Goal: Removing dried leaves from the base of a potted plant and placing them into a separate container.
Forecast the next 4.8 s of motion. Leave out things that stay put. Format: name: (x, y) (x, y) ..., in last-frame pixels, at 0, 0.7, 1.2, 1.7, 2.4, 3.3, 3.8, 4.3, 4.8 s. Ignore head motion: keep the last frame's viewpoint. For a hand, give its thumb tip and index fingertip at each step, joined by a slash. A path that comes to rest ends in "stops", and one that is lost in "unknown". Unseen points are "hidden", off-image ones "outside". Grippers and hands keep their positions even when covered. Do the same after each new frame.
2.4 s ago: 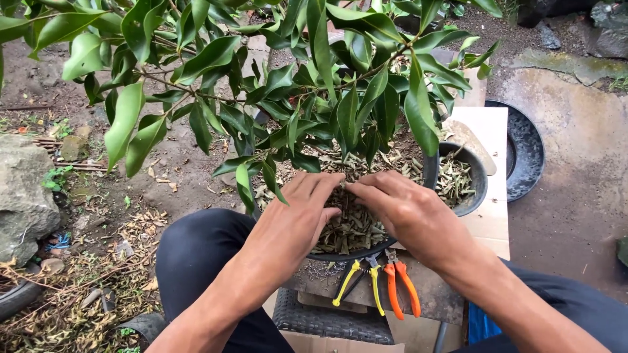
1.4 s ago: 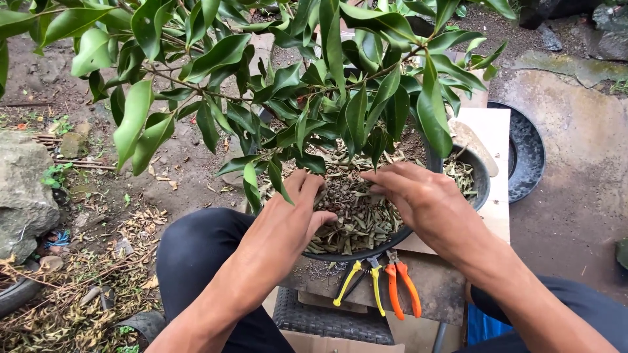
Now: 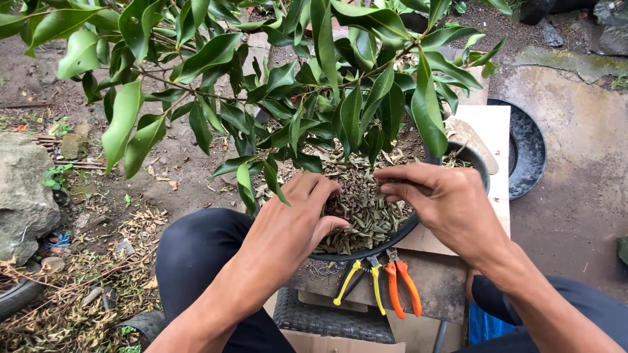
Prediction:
left hand: (347, 224)/(338, 192) (349, 227)/(335, 191) (344, 241)/(324, 178) (342, 246)/(325, 193) (330, 253)/(308, 196) (306, 213)/(313, 187) (330, 241)/(340, 188) (331, 211)/(342, 178) (345, 227)/(324, 186)
right hand: (390, 187)/(375, 175) (487, 170)/(483, 160) (501, 180)/(482, 169) (416, 218)/(406, 183) (383, 236)/(381, 161) (374, 221)/(372, 165) (364, 237)/(355, 181) (360, 216)/(350, 176) (364, 222)/(367, 163)

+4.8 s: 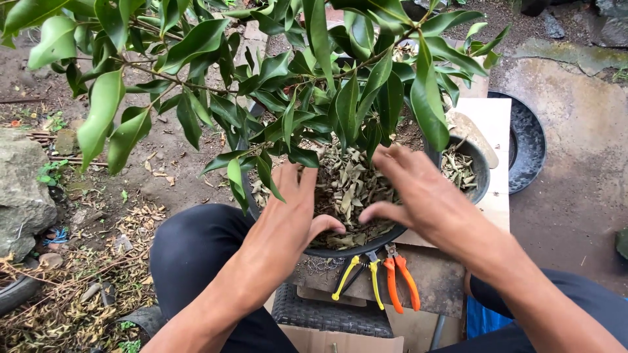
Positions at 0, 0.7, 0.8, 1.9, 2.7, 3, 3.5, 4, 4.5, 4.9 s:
pile of dried leaves: (347, 194) (348, 205) (350, 204) (341, 208) (350, 203) (345, 202) (345, 202) (345, 204) stops
left hand: (343, 224)/(321, 182) (330, 201)/(342, 168) (326, 200)/(335, 167) (315, 194)/(322, 170) (304, 189)/(310, 182) (307, 190)/(310, 164) (310, 204)/(317, 180) (333, 222)/(342, 182) (324, 204)/(339, 178) (327, 203)/(335, 170)
right hand: (362, 218)/(366, 158) (367, 211)/(350, 166) (379, 198)/(364, 163) (360, 208)/(345, 186) (388, 169)/(373, 158) (387, 162)/(373, 163) (378, 210)/(371, 167) (358, 219)/(344, 180) (370, 204)/(358, 175) (372, 201)/(358, 184)

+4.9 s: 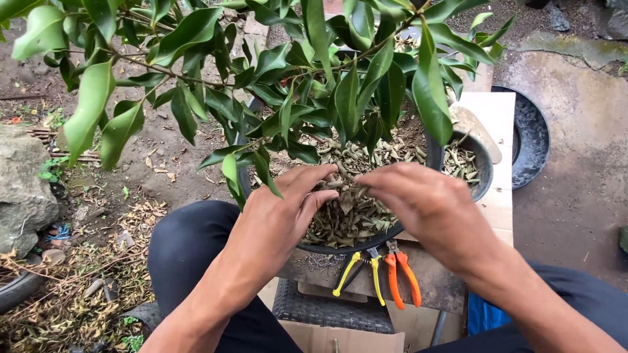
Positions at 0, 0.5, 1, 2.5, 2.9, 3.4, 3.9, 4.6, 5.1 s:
left hand: (327, 199)/(335, 166) (331, 201)/(333, 167) (325, 201)/(316, 168) (329, 199)/(336, 165) (328, 200)/(338, 172) (324, 233)/(318, 192) (329, 206)/(337, 172) (342, 225)/(343, 170) (332, 218)/(330, 178)
right hand: (373, 197)/(358, 179) (382, 191)/(372, 161) (462, 166)/(458, 143) (356, 204)/(345, 168) (360, 198)/(351, 172) (362, 223)/(355, 170) (386, 192)/(353, 173) (358, 217)/(350, 176) (353, 215)/(345, 172)

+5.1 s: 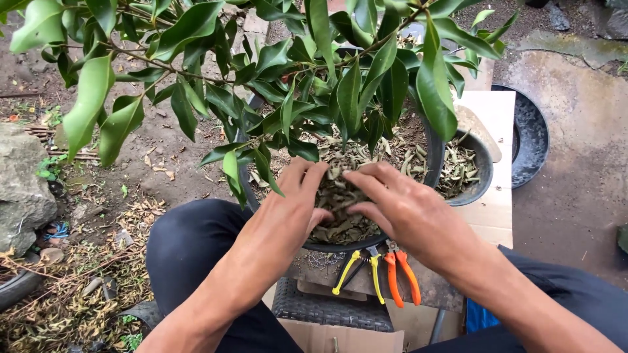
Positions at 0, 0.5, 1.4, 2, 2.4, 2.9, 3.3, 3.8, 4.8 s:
pile of dried leaves: (339, 196) (347, 199) (348, 204) (349, 204) (358, 198) (358, 198) (358, 198) (352, 196) (350, 194)
left hand: (332, 216)/(330, 176) (328, 204)/(326, 168) (327, 204)/(324, 170) (328, 204)/(324, 171) (329, 204)/(322, 170) (329, 204)/(319, 168) (328, 204)/(316, 166) (320, 210)/(324, 179) (327, 214)/(332, 173)
right hand: (354, 214)/(346, 171) (375, 188)/(360, 161) (361, 190)/(349, 173) (362, 189)/(353, 177) (397, 166)/(386, 153) (509, 156)/(486, 144) (497, 155)/(488, 139) (376, 231)/(367, 171) (366, 198)/(375, 157)

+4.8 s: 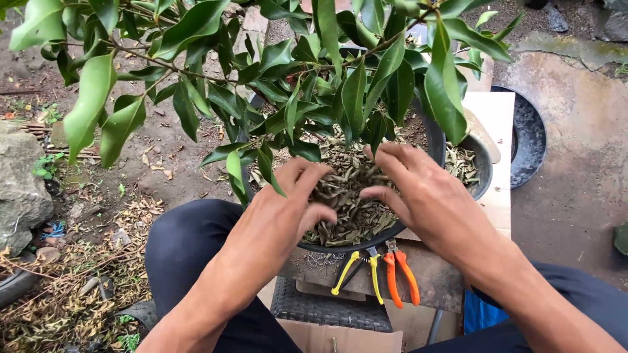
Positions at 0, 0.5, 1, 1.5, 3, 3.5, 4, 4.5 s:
left hand: (326, 215)/(331, 173) (329, 220)/(337, 179) (330, 229)/(319, 174) (331, 210)/(335, 168) (332, 203)/(325, 163) (323, 210)/(306, 174) (305, 201)/(314, 174) (328, 210)/(339, 165)
right hand: (365, 198)/(374, 157) (353, 212)/(342, 170) (371, 235)/(367, 171) (359, 207)/(348, 167) (372, 180)/(368, 161) (472, 160)/(471, 148) (400, 177)/(391, 149) (380, 189)/(368, 159)

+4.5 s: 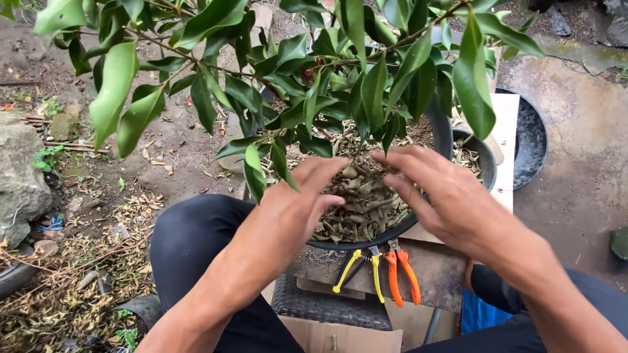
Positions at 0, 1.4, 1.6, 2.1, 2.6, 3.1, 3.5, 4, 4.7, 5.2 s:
left hand: (335, 207)/(348, 163) (331, 243)/(312, 172) (338, 227)/(338, 175) (338, 201)/(348, 154) (342, 200)/(354, 154) (341, 202)/(343, 148) (332, 201)/(348, 165) (346, 208)/(347, 158) (344, 201)/(320, 164) (363, 222)/(338, 150)
right hand: (388, 187)/(375, 157) (378, 235)/(382, 156) (366, 227)/(366, 167) (368, 202)/(357, 157) (374, 190)/(370, 150) (387, 179)/(370, 160) (375, 196)/(358, 172) (385, 192)/(366, 174) (476, 169)/(483, 146) (399, 180)/(364, 141)

